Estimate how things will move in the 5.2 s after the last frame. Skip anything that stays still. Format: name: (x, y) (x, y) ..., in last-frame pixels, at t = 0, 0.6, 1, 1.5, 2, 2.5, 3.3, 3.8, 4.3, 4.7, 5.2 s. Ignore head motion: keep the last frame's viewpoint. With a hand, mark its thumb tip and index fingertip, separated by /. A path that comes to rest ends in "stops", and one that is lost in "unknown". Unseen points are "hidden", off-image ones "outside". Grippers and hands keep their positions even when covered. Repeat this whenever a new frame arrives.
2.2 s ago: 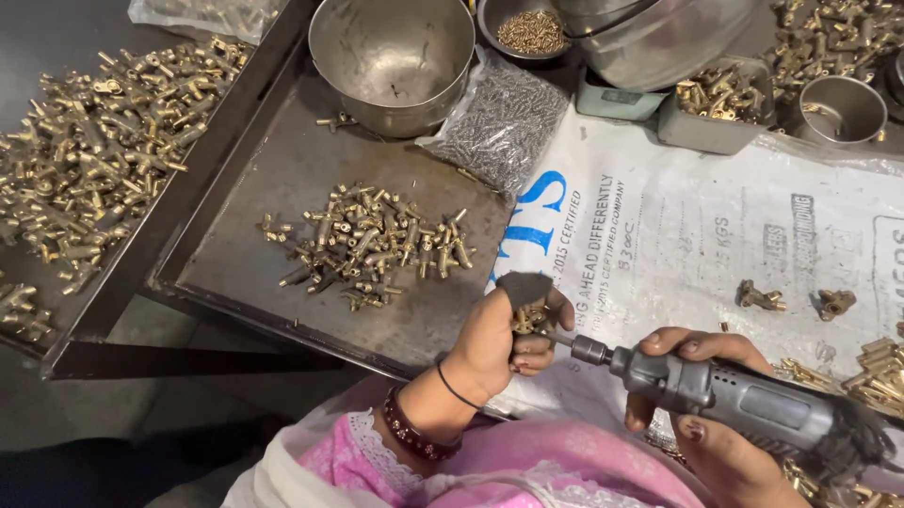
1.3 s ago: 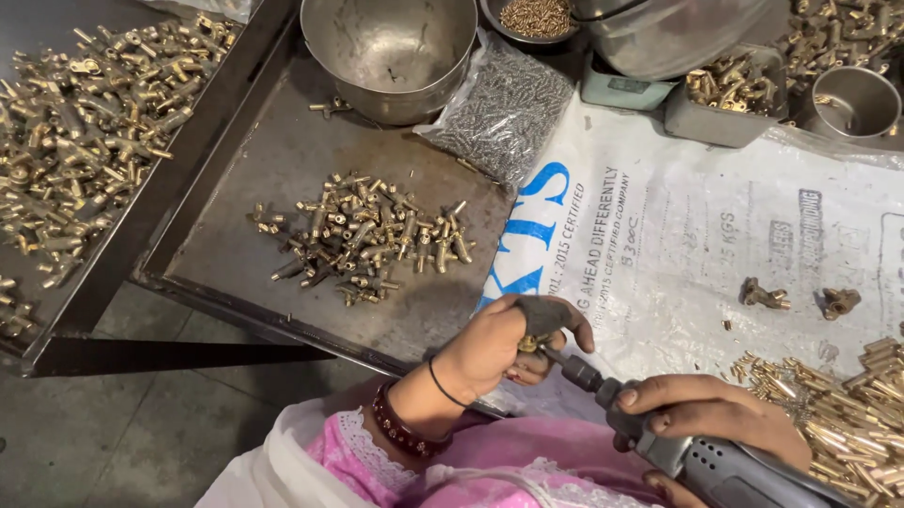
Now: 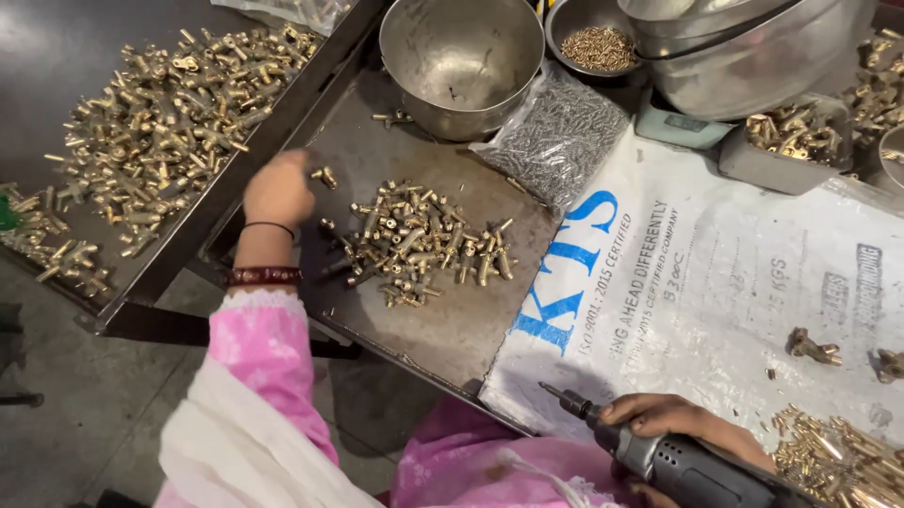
gray electric rotary tool: (692, 470) (734, 451) (770, 447) (761, 476) (752, 494) (739, 473) (772, 461) (796, 471) (770, 502) outside (687, 507)
brass valve fitting: hidden (442, 240) (569, 347) (576, 343) (574, 352) hidden hidden hidden hidden hidden hidden
brass valve fitting: hidden hidden hidden hidden hidden hidden (554, 344) (580, 340) (585, 354) stops
left hand: (300, 187)/(311, 160) (423, 203)/(456, 195) (585, 316)/(592, 353) (585, 307)/(607, 342) (593, 312)/(612, 347) (338, 205)/(333, 183) (562, 309)/(577, 329) (588, 289)/(615, 343) (597, 316)/(622, 344) (608, 331)/(625, 360) (608, 325)/(625, 358)
right hand: (631, 477)/(634, 427) (665, 465)/(672, 410) (693, 454)/(704, 392) (682, 470)/(702, 415) (672, 484)/(685, 437) (673, 466)/(684, 417) (693, 468)/(709, 409) (722, 478)/(732, 414) (690, 484)/(714, 440) outside/(671, 472) outside/(667, 494)

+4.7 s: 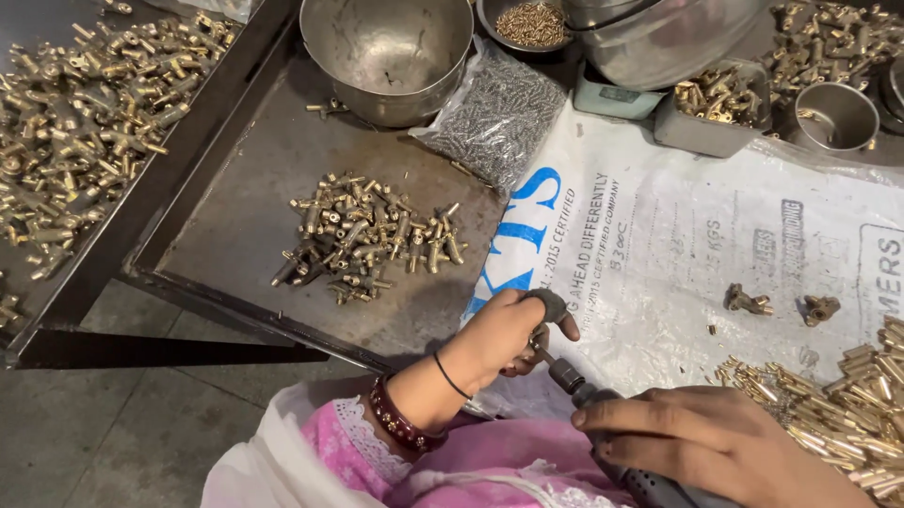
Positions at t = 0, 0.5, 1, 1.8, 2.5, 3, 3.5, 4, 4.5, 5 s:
gray electric rotary tool: (657, 487) (625, 471) (714, 467) (719, 464) (740, 455) (712, 469) (703, 472) (759, 430) (758, 425) (734, 456)
brass valve fitting: (535, 339) (528, 339) (521, 326) (529, 334) (526, 333) (527, 337) (529, 335) (533, 331) (537, 327) (541, 324)
left hand: (552, 308)/(570, 335) (551, 302)/(569, 333) (541, 284)/(568, 327) (539, 302)/(576, 312) (536, 294)/(572, 312) (533, 300)/(569, 310) (529, 309)/(566, 305) (690, 471)/(775, 383) (699, 407)/(710, 364) (552, 274)/(581, 315)
right hand: (649, 487)/(609, 438) (641, 501)/(606, 460) (641, 475)/(655, 431) (639, 455)/(664, 416) (651, 453)/(676, 406) (635, 463)/(659, 417) (622, 460)/(647, 421) (608, 459)/(618, 411) (649, 423)/(651, 350) (660, 442)/(689, 391)

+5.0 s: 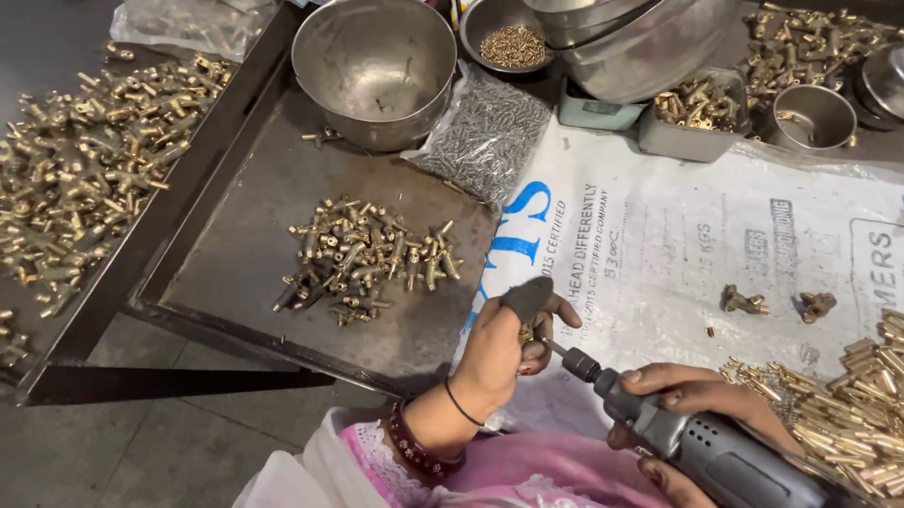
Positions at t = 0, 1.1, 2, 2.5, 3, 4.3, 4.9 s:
gray electric rotary tool: (720, 452) (617, 472) (625, 468) (702, 432) (699, 451) (713, 470) (630, 462)
brass valve fitting: (530, 333) (540, 362) (533, 353) (638, 437) hidden (534, 346) (532, 361)
left hand: (537, 284)/(567, 322) (563, 340)/(580, 367) (552, 321)/(574, 352) (670, 484)/(704, 388) (682, 489)/(688, 410) (546, 297)/(576, 338) (558, 326)/(583, 352)
right hand: (650, 442)/(674, 391) outside/(591, 504) outside/(609, 497) unknown

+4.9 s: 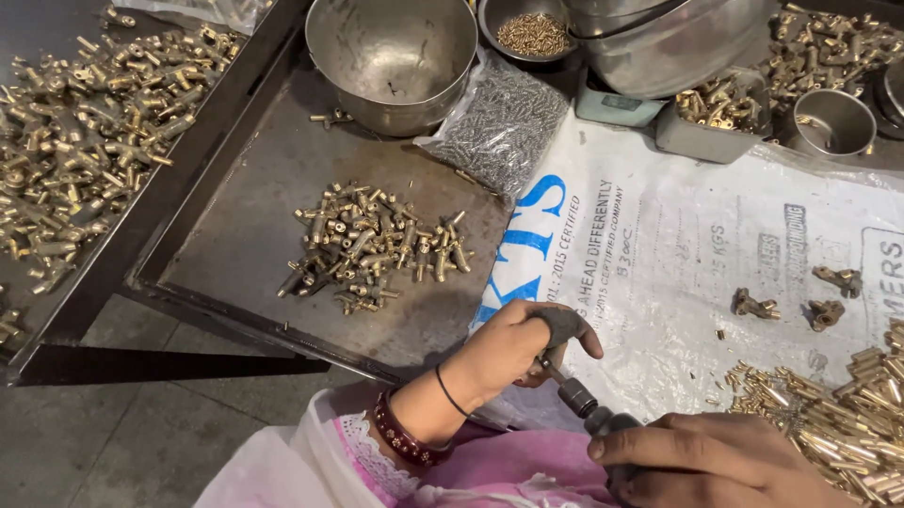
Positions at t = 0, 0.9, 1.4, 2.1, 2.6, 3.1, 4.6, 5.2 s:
gray electric rotary tool: (643, 466) (679, 479) (716, 473) (741, 448) (718, 504) (724, 486) (740, 419) (752, 428)
brass valve fitting: hidden hidden (440, 239) (540, 325) (553, 346) (470, 268) hidden hidden
left hand: (568, 323)/(594, 351) (441, 245)/(428, 215) (452, 257)/(470, 236) (557, 282)/(574, 332) (583, 314)/(597, 347) (464, 254)/(477, 250) (554, 293)/(568, 327) (550, 291)/(573, 322)
right hand: outside/(638, 483) (654, 471)/(633, 443) (643, 462)/(660, 420) (666, 453)/(686, 397) (690, 503)/(681, 463) (655, 473)/(668, 437) (671, 426)/(683, 365) (686, 444)/(690, 375)

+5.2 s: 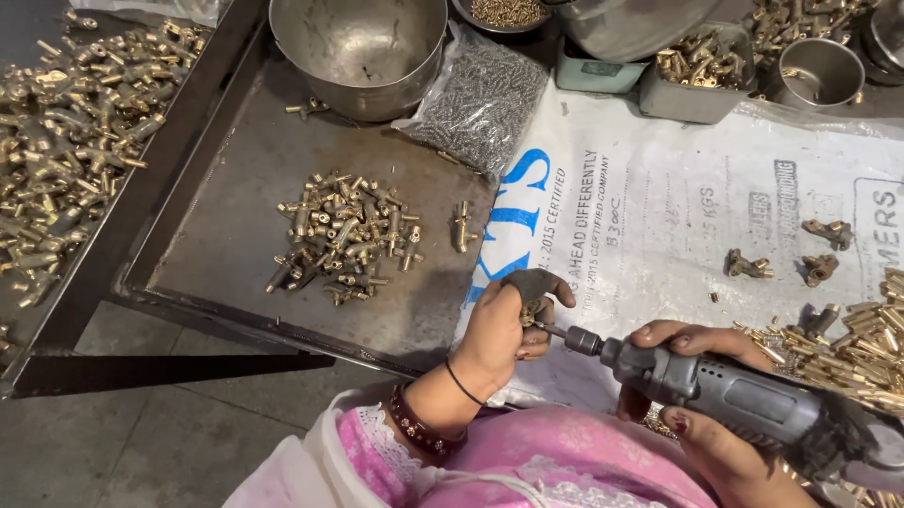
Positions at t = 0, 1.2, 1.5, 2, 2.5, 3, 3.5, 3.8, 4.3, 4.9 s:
gray electric rotary tool: (742, 398) (719, 389) (721, 392) (733, 395) (736, 366) (722, 365) (699, 361) (717, 382) (748, 386) (745, 358)
brass valve fitting: (462, 226) (475, 245) (522, 331) (523, 320) (530, 331) (479, 295) hidden hidden hidden hidden
brass valve fitting: hidden hidden hidden hidden hidden hidden hidden (324, 205) (543, 319) (530, 330)
left hand: (537, 273)/(562, 303) (489, 227)/(495, 231) (539, 287)/(547, 320) (526, 273)/(555, 315) (528, 285)/(559, 305) (467, 275)/(476, 268) (303, 233)/(292, 211) (326, 221)/(335, 197) (549, 286)/(570, 318) (530, 280)/(564, 310)
right hand: (676, 417)/(679, 348) (656, 417)/(666, 352) (661, 412)/(666, 346) (675, 418)/(670, 347) (696, 386)/(675, 326) (681, 386)/(666, 328) (651, 383)/(639, 331) (661, 401)/(656, 340) (688, 406)/(686, 341) (701, 374)/(681, 322)

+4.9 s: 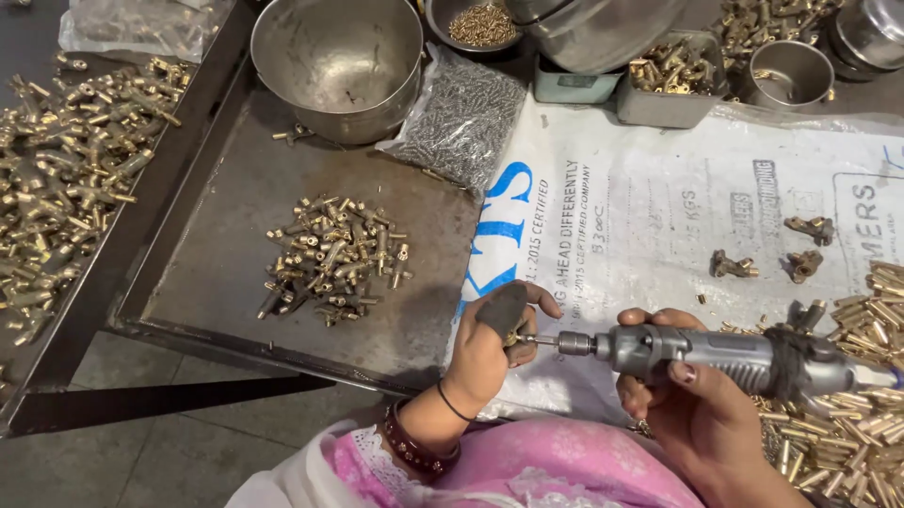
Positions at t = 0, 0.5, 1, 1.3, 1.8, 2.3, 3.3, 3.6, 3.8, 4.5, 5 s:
gray electric rotary tool: (725, 357) (722, 358) (692, 356) (698, 358) (729, 360) (650, 395) (617, 356) (627, 365) (650, 365) (824, 398) (728, 391)
brass valve fitting: hidden hidden hidden hidden (332, 252) hidden hidden hidden hidden (570, 313) (530, 301)
left hand: (512, 287)/(547, 316) (527, 309)/(557, 315) (289, 238)/(284, 211) (295, 268)/(287, 246) (324, 259)/(329, 219) (617, 301)/(606, 317) (596, 359)/(617, 351) (601, 358)/(601, 352) (602, 360)/(607, 343) (576, 307)/(596, 294) (530, 258)/(566, 302)
right hand: (682, 374)/(662, 324) (676, 374)/(653, 325) (653, 376)/(634, 330) (652, 378)/(635, 330) (671, 379)/(665, 329) (637, 393)/(601, 357) outside/(884, 51) outside/(846, 71) (765, 197)/(743, 184) (721, 415)/(728, 320) (645, 397)/(673, 339)

